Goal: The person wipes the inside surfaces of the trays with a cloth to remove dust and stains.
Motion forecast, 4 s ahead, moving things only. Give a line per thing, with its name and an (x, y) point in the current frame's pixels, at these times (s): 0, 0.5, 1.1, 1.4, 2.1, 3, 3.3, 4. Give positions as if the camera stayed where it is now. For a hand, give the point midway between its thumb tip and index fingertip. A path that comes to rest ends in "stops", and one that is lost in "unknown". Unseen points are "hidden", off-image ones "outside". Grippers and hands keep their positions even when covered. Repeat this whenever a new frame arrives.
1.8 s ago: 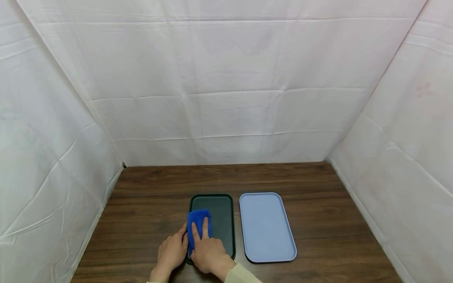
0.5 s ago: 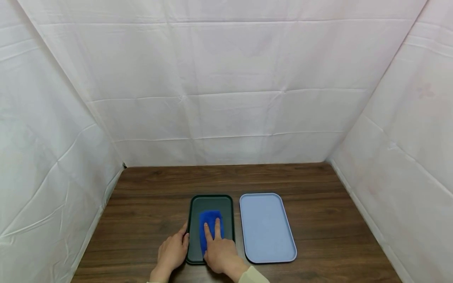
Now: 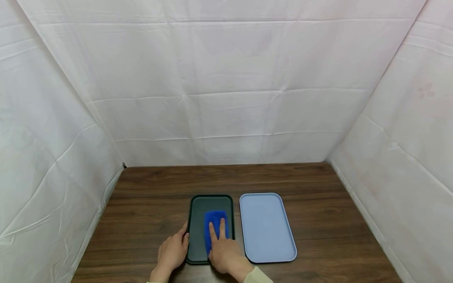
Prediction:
blue cleaning cloth: (217, 228) (220, 228) (222, 228) (222, 227) (223, 226) (222, 222) (222, 220) (222, 216)
right hand: (211, 234) (214, 233) (217, 233) (217, 232) (217, 229) (218, 225) (218, 223) (218, 218)

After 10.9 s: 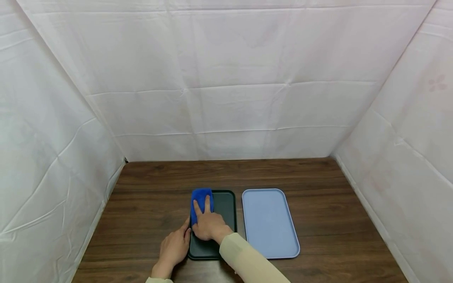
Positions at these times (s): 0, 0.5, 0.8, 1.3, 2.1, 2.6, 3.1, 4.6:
blue cleaning cloth: (202, 205) (202, 208) (201, 209) (201, 212) (201, 216) (200, 219) (200, 221) (206, 225)
right hand: (197, 209) (197, 213) (196, 214) (195, 217) (194, 222) (194, 225) (194, 228) (200, 232)

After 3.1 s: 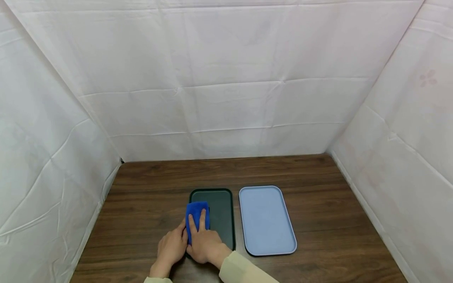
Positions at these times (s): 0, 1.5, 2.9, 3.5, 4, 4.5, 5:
blue cleaning cloth: (197, 220) (203, 223) (215, 223) (220, 223) (221, 222) (221, 221) (221, 218)
right hand: (191, 227) (198, 231) (209, 230) (214, 229) (216, 227) (215, 226) (216, 223)

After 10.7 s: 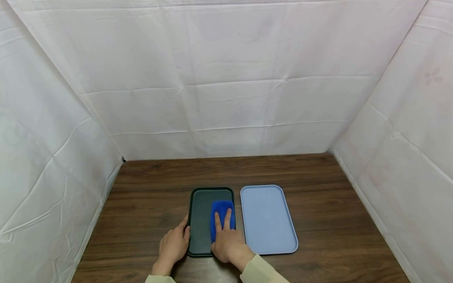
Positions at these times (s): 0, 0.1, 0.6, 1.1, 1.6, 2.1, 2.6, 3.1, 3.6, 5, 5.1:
blue cleaning cloth: (223, 219) (223, 219) (223, 221) (221, 222) (218, 222) (215, 222) (212, 222) (209, 222) (208, 222) (203, 221) (202, 221)
right hand: (216, 225) (215, 225) (216, 227) (213, 227) (209, 227) (206, 227) (202, 227) (200, 226) (199, 226) (194, 227) (194, 227)

